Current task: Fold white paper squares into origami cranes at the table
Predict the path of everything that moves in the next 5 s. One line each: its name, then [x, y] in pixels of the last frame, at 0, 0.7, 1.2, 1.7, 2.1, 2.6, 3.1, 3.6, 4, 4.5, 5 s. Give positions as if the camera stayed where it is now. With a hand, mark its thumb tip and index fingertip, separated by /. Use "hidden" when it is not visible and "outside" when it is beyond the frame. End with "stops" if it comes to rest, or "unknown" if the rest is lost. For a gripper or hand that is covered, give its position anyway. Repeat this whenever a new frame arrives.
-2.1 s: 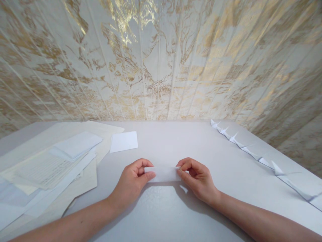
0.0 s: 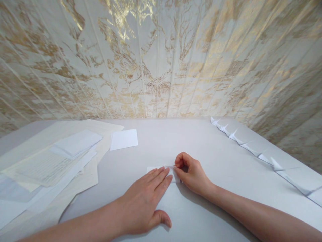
white paper square: [163, 173] [163, 174] [165, 174] [168, 175] [167, 176] [164, 175] [163, 175] [163, 175] [164, 173] [157, 184] [162, 183]
right hand: [177, 168]/[177, 166] [180, 167]/[176, 163] [181, 173]/[173, 177] [186, 192]/[179, 189] [182, 185]/[171, 184] [182, 185]/[171, 183] [185, 183]/[175, 186] [178, 184]/[172, 166] [183, 179]/[176, 164] [172, 187]/[157, 179] [173, 182]/[164, 187]

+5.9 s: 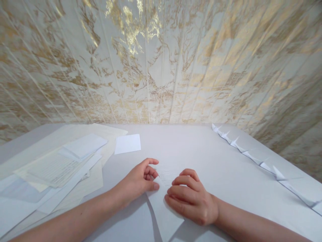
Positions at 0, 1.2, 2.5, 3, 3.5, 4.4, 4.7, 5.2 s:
white paper square: [163, 203] [166, 184] [166, 186] [164, 183] [164, 183] [162, 186] [164, 192] [162, 174]
left hand: [158, 188]/[159, 166] [165, 180]/[164, 182] [164, 180]/[162, 187] [160, 178]/[158, 185] [158, 178]/[156, 184] [158, 178]/[154, 184] [164, 181]/[158, 187] [169, 184]/[160, 166]
right hand: [174, 200]/[167, 202] [170, 179]/[171, 184] [172, 180]/[172, 188] [169, 182]/[171, 177] [168, 180]/[171, 185] [168, 182]/[169, 190] [167, 185]/[169, 194] [171, 173]/[173, 179]

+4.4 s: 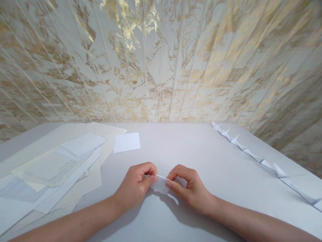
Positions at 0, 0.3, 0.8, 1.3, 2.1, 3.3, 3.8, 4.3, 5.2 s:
white paper square: [160, 184] [163, 191] [161, 172] [160, 164] [170, 155] [167, 153] [163, 158] [162, 156] [165, 155]
left hand: [157, 176]/[153, 183] [162, 179]/[157, 186] [168, 183]/[159, 165] [168, 173]/[162, 158] [164, 162]/[158, 152] [166, 153]/[165, 153] [162, 155]/[158, 148] [161, 154]/[157, 149] [160, 150]/[158, 147]
right hand: [166, 180]/[168, 188] [166, 183]/[168, 192] [170, 172]/[172, 178] [167, 168]/[170, 172] [174, 154]/[178, 157] [172, 156]/[174, 158] [166, 170]/[168, 165] [164, 170]/[168, 167] [167, 165]/[169, 162]

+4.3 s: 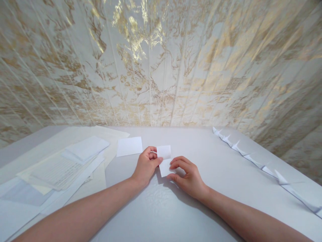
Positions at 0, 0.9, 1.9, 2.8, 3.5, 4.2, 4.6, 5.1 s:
left hand: [164, 158]/[160, 153] [164, 154]/[161, 152] [170, 166]/[164, 151] [170, 166]/[163, 148] [169, 168]/[163, 148] [164, 162]/[160, 146] [166, 164]/[161, 147] [163, 158]/[160, 146]
right hand: [168, 175]/[171, 172] [170, 170]/[172, 167] [169, 170]/[171, 167] [172, 165]/[172, 167] [171, 166]/[172, 166] [172, 169]/[170, 166] [173, 165]/[171, 164] [176, 171]/[172, 164]

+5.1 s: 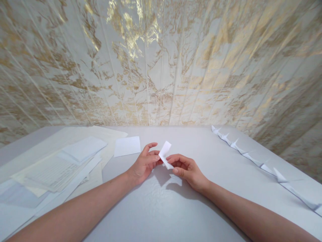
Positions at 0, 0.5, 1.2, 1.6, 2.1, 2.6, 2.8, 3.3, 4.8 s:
white paper square: [165, 155] [164, 156] [165, 157] [165, 161] [164, 169] [166, 168] [168, 175] [171, 182] [174, 183]
left hand: [161, 157]/[157, 145] [164, 164]/[162, 148] [165, 167]/[162, 149] [164, 167]/[162, 155] [156, 167]/[159, 152] [163, 184]/[163, 178] [163, 196]/[161, 192] [162, 194]/[160, 195] outside/[178, 191]
right hand: [173, 171]/[169, 164] [171, 169]/[171, 164] [171, 168]/[170, 164] [167, 181]/[167, 165] [177, 166]/[168, 165] [177, 169]/[170, 170] [180, 180]/[173, 183] [179, 186]/[183, 197] [177, 177]/[180, 184]

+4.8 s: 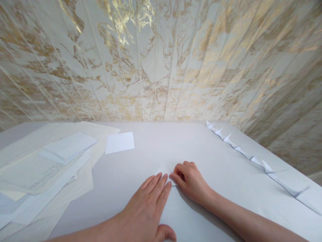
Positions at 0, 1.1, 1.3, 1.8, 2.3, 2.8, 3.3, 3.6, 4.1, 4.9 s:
white paper square: [168, 178] [167, 176] [167, 176] [167, 175] [162, 180] [165, 182] [162, 180] [162, 185] [169, 191] [167, 186]
right hand: [172, 173]/[175, 179] [178, 179]/[174, 165] [189, 179]/[181, 165] [183, 194]/[170, 186] [184, 192]/[171, 186] [183, 190]/[178, 170] [171, 192]/[167, 196] [179, 189]/[173, 194] [187, 191]/[179, 195] [179, 185]/[184, 196]

